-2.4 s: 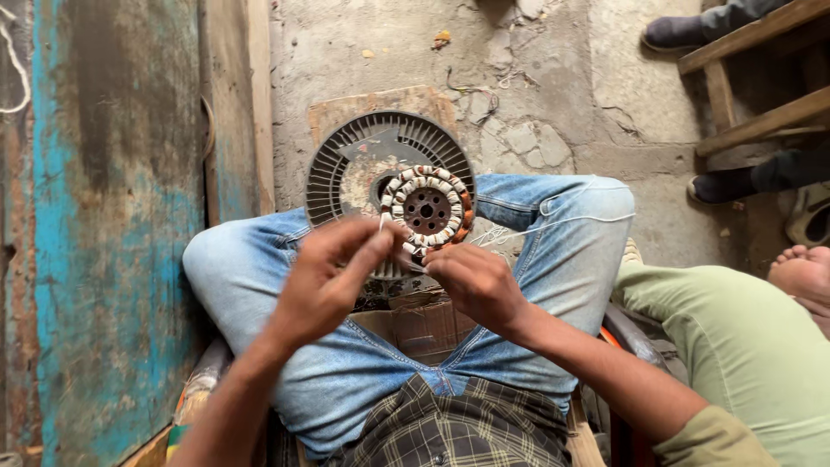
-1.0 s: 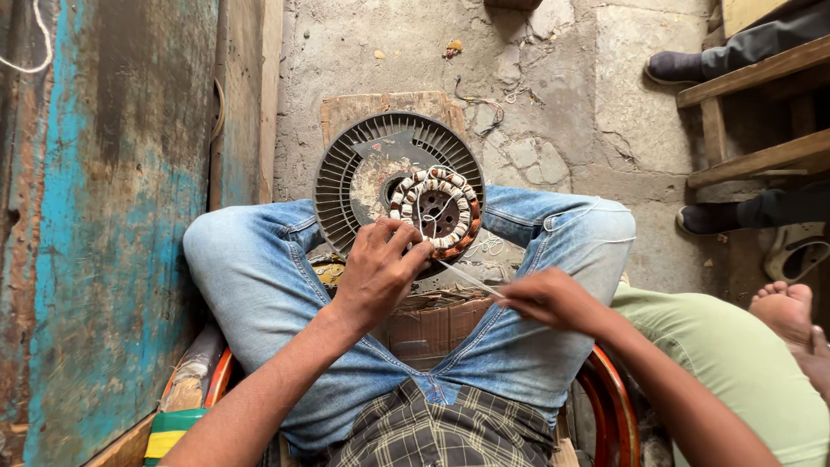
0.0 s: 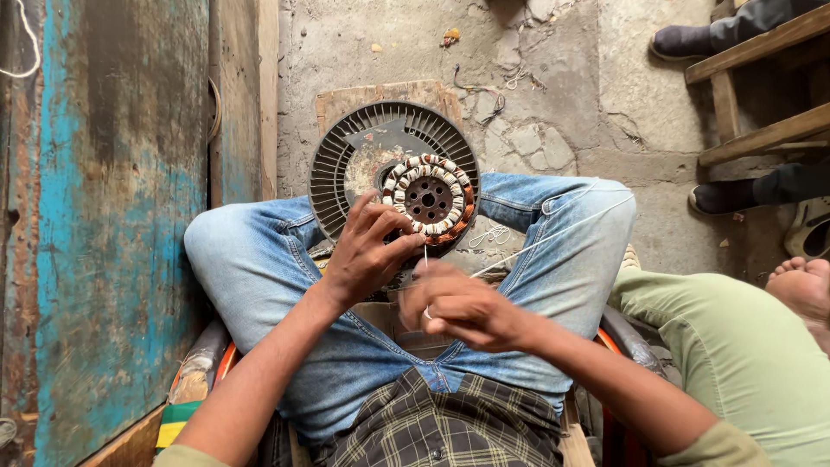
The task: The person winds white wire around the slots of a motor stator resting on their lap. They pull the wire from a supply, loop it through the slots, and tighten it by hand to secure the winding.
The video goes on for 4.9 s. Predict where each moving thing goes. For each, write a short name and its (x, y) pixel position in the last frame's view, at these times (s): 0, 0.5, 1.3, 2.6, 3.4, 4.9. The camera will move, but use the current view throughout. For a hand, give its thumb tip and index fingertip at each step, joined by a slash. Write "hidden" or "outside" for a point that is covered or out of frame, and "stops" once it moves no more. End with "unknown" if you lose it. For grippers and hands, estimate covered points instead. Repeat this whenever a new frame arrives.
long white winding string: (447, 288) (425, 279) (421, 274) (413, 281) (439, 295) (434, 294)
left hand: (417, 253)/(419, 239) (416, 255)/(420, 242) (418, 253)/(420, 231) (407, 261)/(408, 242) (421, 326)/(424, 310) (345, 293)/(358, 298)
right hand: (426, 321)/(441, 320) (424, 295)/(424, 318) (430, 290)/(434, 317) (426, 312)/(437, 337) (453, 289)/(457, 284) (509, 280)/(503, 277)

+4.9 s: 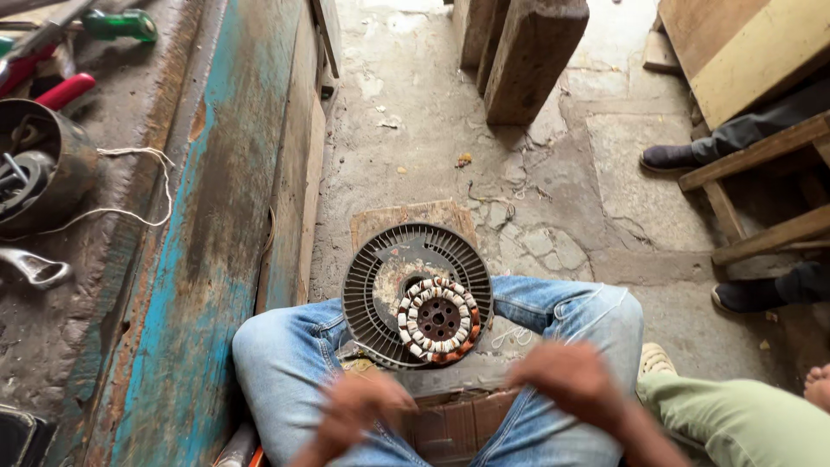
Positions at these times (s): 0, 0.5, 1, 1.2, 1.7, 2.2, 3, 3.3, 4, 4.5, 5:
long white winding string: (454, 393) (409, 378) (432, 422) (448, 403) (448, 429) (443, 439) (399, 326) (448, 432) (392, 335) stops
left hand: (373, 393)/(384, 397) (434, 456)/(437, 426) (367, 388)/(392, 370) (375, 392)/(391, 401) (417, 430)/(423, 429) (436, 435)/(435, 414) (277, 332)/(280, 320) (423, 413)/(436, 415) (324, 335)/(336, 337) (305, 328)/(308, 327) (315, 342)/(338, 343)
right hand: (523, 379)/(517, 376) (478, 448)/(455, 431) (472, 433)/(467, 421) (501, 404)/(501, 390) (474, 423)/(475, 415) (459, 436)/(465, 425) (517, 352)/(517, 347) (468, 423)/(471, 413) (502, 368)/(502, 360) (503, 360)/(503, 355) (505, 356)/(508, 353)

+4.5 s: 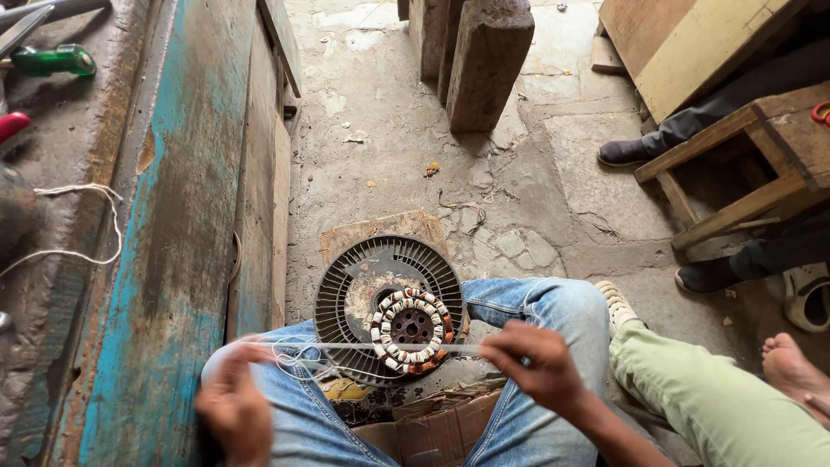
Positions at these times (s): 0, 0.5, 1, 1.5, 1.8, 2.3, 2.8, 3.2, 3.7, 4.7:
long white winding string: (363, 346) (363, 349) (388, 378) (417, 412) (347, 340) (341, 352) (368, 360) (425, 410) (370, 363) (416, 410)
left hand: (270, 351)/(273, 349) (282, 364)/(307, 363) (320, 399)/(347, 397) (376, 415)/(392, 414) (351, 395)/(317, 346) (326, 372)/(305, 342) (283, 359)/(276, 341) (379, 413)/(391, 410) (317, 380)/(336, 386) (409, 410)/(399, 403)
right hand: (475, 361)/(475, 357) (477, 357)/(480, 353) (463, 389)/(468, 380) (455, 406)/(460, 395) (466, 387)/(467, 381) (473, 378)/(473, 372) (468, 385)/(469, 380) (451, 419)/(456, 409) (499, 331)/(497, 319) (437, 407)/(434, 396)

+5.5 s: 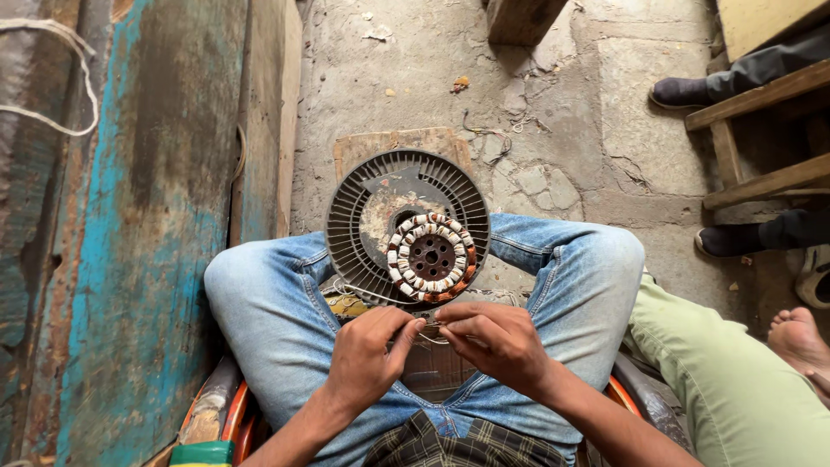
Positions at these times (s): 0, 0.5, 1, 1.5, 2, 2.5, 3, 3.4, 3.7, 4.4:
long white winding string: (429, 337) (436, 335) (435, 334) (434, 334) (431, 337) (440, 338) (433, 309) (406, 344) (379, 323) (434, 295)
left hand: (423, 326)/(414, 328) (414, 308)/(408, 303) (407, 303)/(400, 302) (408, 305)/(400, 302) (407, 306)/(400, 305) (409, 315)/(425, 302) (432, 326)/(432, 316) (440, 416)/(442, 400) (427, 389)/(446, 382) (411, 335)/(412, 346)
right hand: (442, 332)/(455, 326) (461, 294)/(468, 296) (461, 289)/(471, 294) (453, 297)/(465, 303) (459, 300)/(469, 307) (437, 287)/(444, 282) (434, 312)/(430, 288) (420, 423)/(398, 405) (487, 362)/(469, 361) (545, 315)/(536, 301)

